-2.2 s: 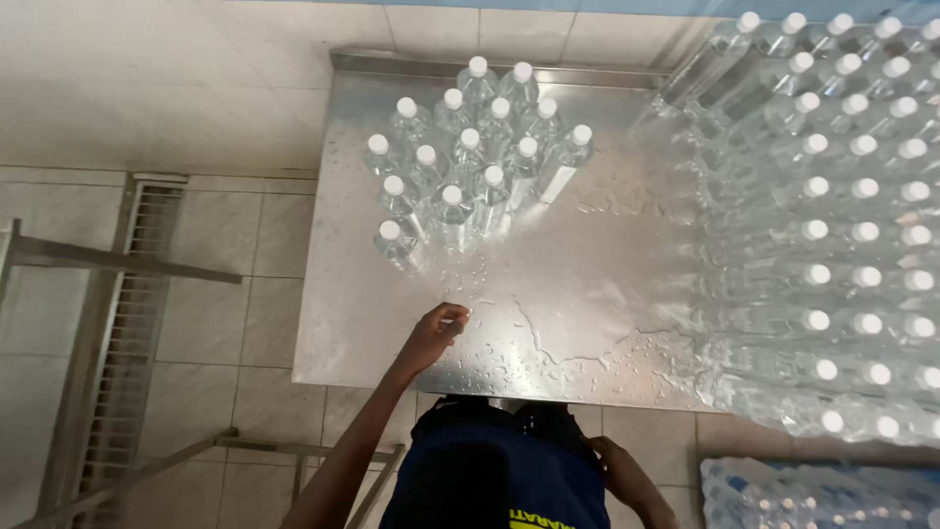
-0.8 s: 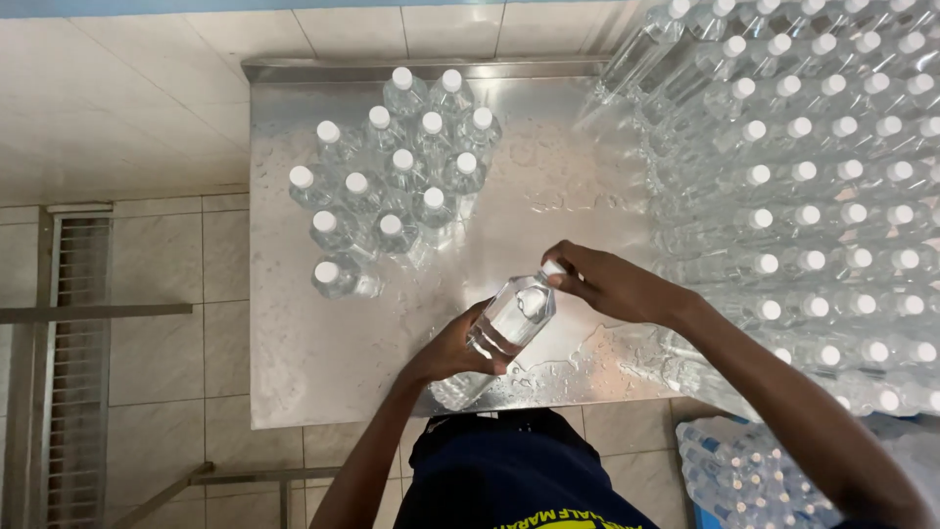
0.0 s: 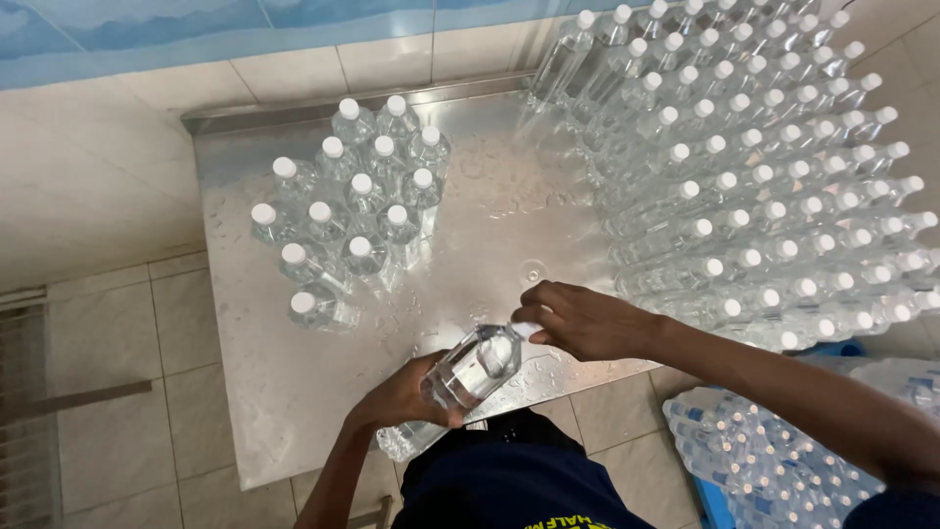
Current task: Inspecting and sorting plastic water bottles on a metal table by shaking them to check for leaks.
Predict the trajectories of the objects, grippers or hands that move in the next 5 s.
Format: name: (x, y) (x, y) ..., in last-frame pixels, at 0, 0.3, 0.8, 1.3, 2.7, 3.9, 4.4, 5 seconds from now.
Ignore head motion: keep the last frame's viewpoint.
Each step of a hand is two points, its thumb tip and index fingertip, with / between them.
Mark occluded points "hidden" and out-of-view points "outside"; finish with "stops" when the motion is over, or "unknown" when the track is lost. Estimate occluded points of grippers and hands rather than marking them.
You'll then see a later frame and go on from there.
clear water bottle with white cap: (458, 382) (456, 409) (479, 370) (521, 240) (570, 87) stops
clear water bottle with white cap: (399, 238) (399, 238) (399, 238) (399, 238) (399, 238) (458, 320) (450, 338) (451, 358)
left hand: (463, 423)/(477, 365) (448, 429)/(488, 403) (478, 390)/(491, 375) (529, 273)/(495, 214) (434, 364)/(420, 346) (469, 316)/(461, 309) (462, 327)/(456, 327) (460, 372)/(466, 344)
right hand: (534, 336)/(519, 316) (515, 324)/(538, 340) (527, 290)/(558, 322) (540, 203)/(542, 203) (562, 45)/(620, 22) (474, 236)/(478, 228) (491, 267)/(483, 254) (487, 292)/(470, 280)

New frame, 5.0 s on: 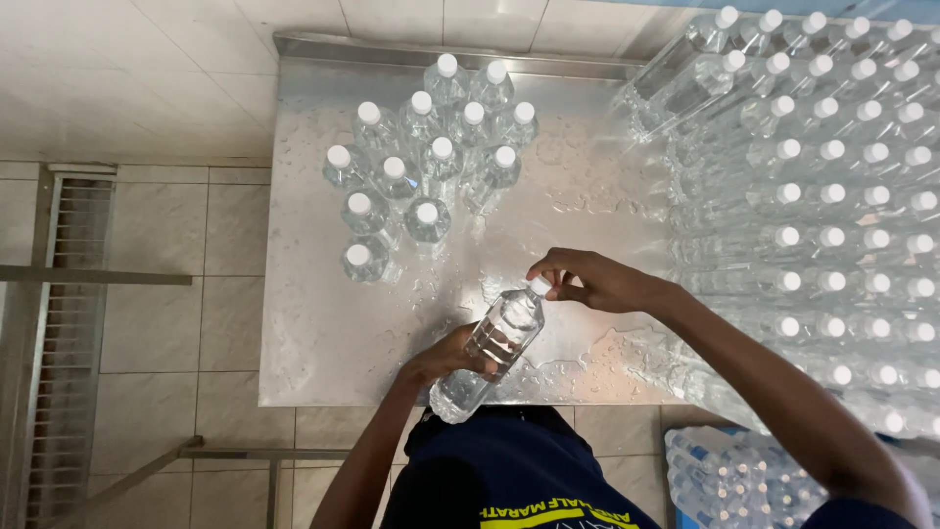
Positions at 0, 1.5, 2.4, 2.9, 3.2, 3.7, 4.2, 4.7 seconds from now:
clear water bottle with white cap: (492, 350) (580, 301) (691, 135) stops
clear water bottle with white cap: (370, 263) (370, 263) (370, 263) (370, 263) (370, 263) (370, 299) (462, 339) (494, 323)
left hand: (498, 366)/(507, 338) (589, 337)/(577, 276) (451, 349)/(425, 323) (398, 342)/(354, 321) (398, 295)/(327, 275) (409, 301)/(374, 292) (454, 321)/(477, 313) (508, 322)/(504, 305)
right hand: (548, 295)/(532, 278) (648, 276)/(641, 280) (713, 102)/(740, 108) (723, 95)/(742, 108) (702, 107)/(727, 128) (579, 309)/(595, 276) (574, 313)/(574, 292) (548, 290)/(542, 270)

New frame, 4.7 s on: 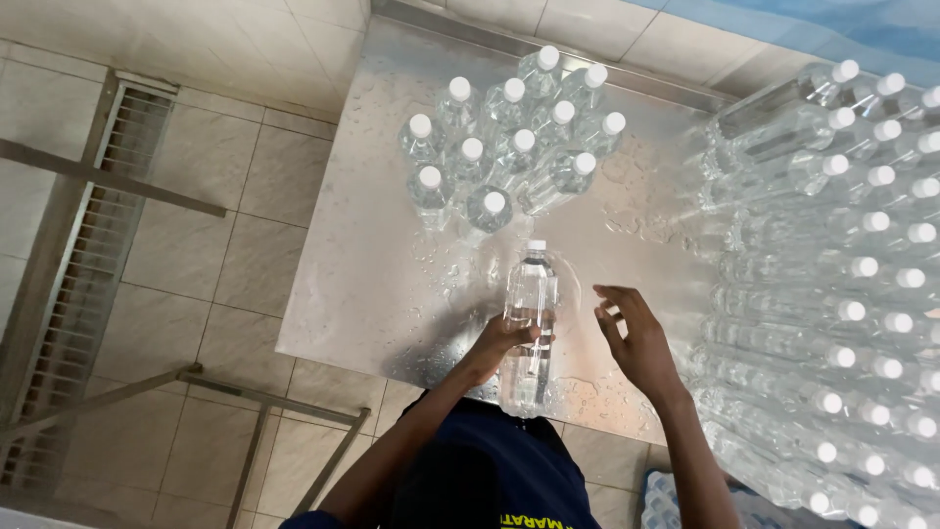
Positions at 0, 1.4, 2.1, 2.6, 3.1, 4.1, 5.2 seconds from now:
clear water bottle with white cap: (529, 329) (546, 431) (678, 289) (759, 226) (756, 220) (768, 221) (768, 221)
clear water bottle with white cap: (489, 213) (489, 213) (489, 213) (489, 213) (489, 213) (496, 296) (517, 332)
left hand: (545, 332)/(541, 313) (554, 440)/(581, 459) (677, 328)/(664, 254) (488, 366)/(478, 340) (485, 351)/(474, 325) (497, 305)/(489, 276) (525, 323)/(535, 307)
right hand: (597, 310)/(595, 289) (679, 403)/(656, 419) (712, 298)/(728, 281) (789, 212)/(818, 213) (794, 212)/(821, 199) (675, 344)/(694, 330) (583, 297)/(587, 283)

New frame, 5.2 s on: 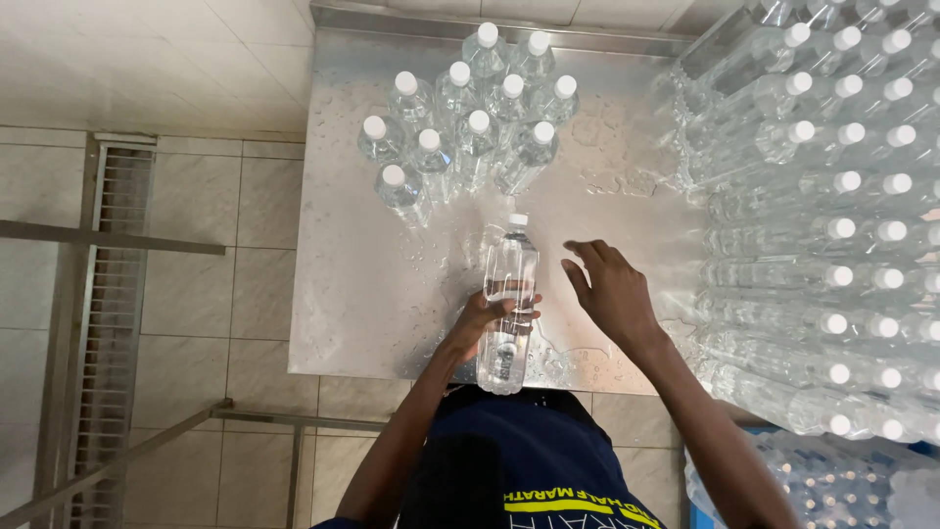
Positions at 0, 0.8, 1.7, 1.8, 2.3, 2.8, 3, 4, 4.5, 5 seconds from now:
clear water bottle with white cap: (508, 310) (519, 351) (582, 315) (609, 292) (728, 201) (733, 199) (733, 200) (738, 194) stops
clear water bottle with white cap: (404, 194) (404, 194) (404, 194) (404, 194) (404, 194) (404, 194) (404, 194) (470, 312) (471, 289) (487, 297)
left hand: (514, 301)/(525, 283) (522, 371)/(551, 344) (585, 344)/(594, 290) (613, 329)/(624, 268) (449, 300)/(422, 265) (414, 272)/(383, 239) (426, 230)/(368, 200) (441, 292)/(483, 284) (457, 269)/(486, 266) (486, 290)/(507, 271)
right hand: (565, 264)/(568, 250) (601, 299)/(627, 339) (659, 302)/(645, 306) (677, 290)/(677, 285) (765, 184)/(782, 183) (773, 177)/(792, 179) (773, 183)/(797, 173) (662, 288)/(668, 274) (600, 295)/(598, 285) (545, 244)/(536, 221)

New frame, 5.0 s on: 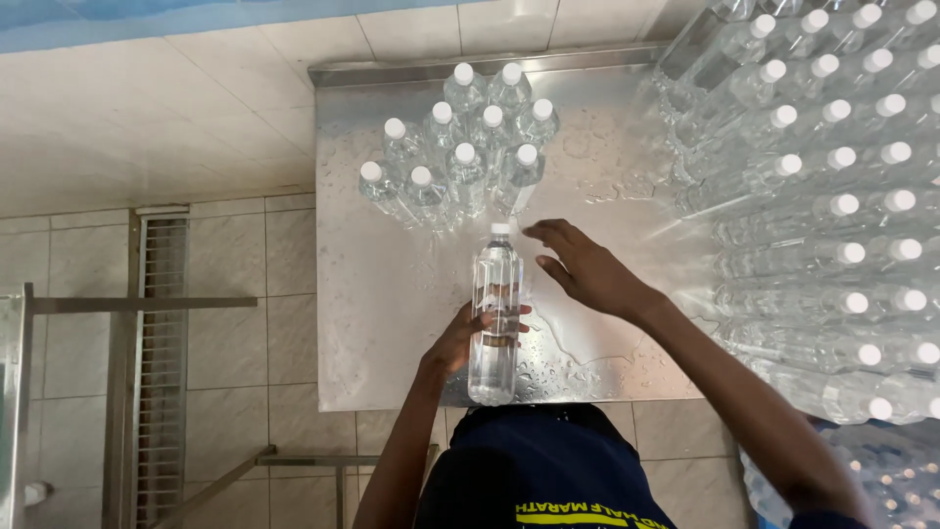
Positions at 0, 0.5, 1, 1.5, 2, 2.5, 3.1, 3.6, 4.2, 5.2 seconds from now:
clear water bottle with white cap: (495, 317) (512, 353) (543, 387) (647, 305) (736, 229) stops
clear water bottle with white cap: (519, 179) (519, 179) (519, 179) (519, 179) (519, 179) (519, 179) (514, 181) (518, 293) (515, 327) (530, 347)
left hand: (493, 311)/(514, 290) (519, 366)/(540, 329) (559, 423)/(584, 393) (658, 334)/(661, 268) (572, 314)/(555, 269) (578, 327)/(566, 287) (552, 325)/(537, 285) (529, 327)/(519, 260) (522, 310)/(517, 303) (547, 369)/(554, 318)
right hand: (542, 260)/(531, 239) (565, 281)/(591, 300) (641, 350)/(640, 366) (719, 296)/(722, 284) (760, 222)/(786, 215) (762, 210)/(791, 200) (514, 166)/(529, 147) (533, 249)/(532, 228) (592, 283)/(584, 287) (587, 295)/(598, 286)

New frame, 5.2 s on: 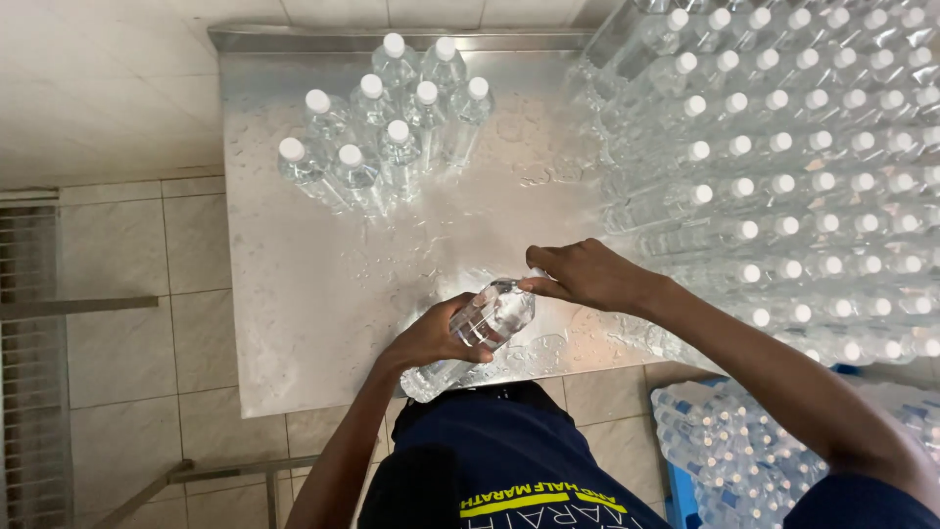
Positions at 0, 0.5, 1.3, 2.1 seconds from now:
clear water bottle with white cap: (470, 336) (513, 316) (515, 392) (621, 273)
left hand: (489, 358)/(494, 306) (520, 355)/(511, 289) (506, 407)/(553, 408) (606, 313)/(596, 247)
right hand: (526, 282)/(536, 273) (576, 281)/(574, 254) (621, 383)/(624, 372) (643, 276)/(653, 263)

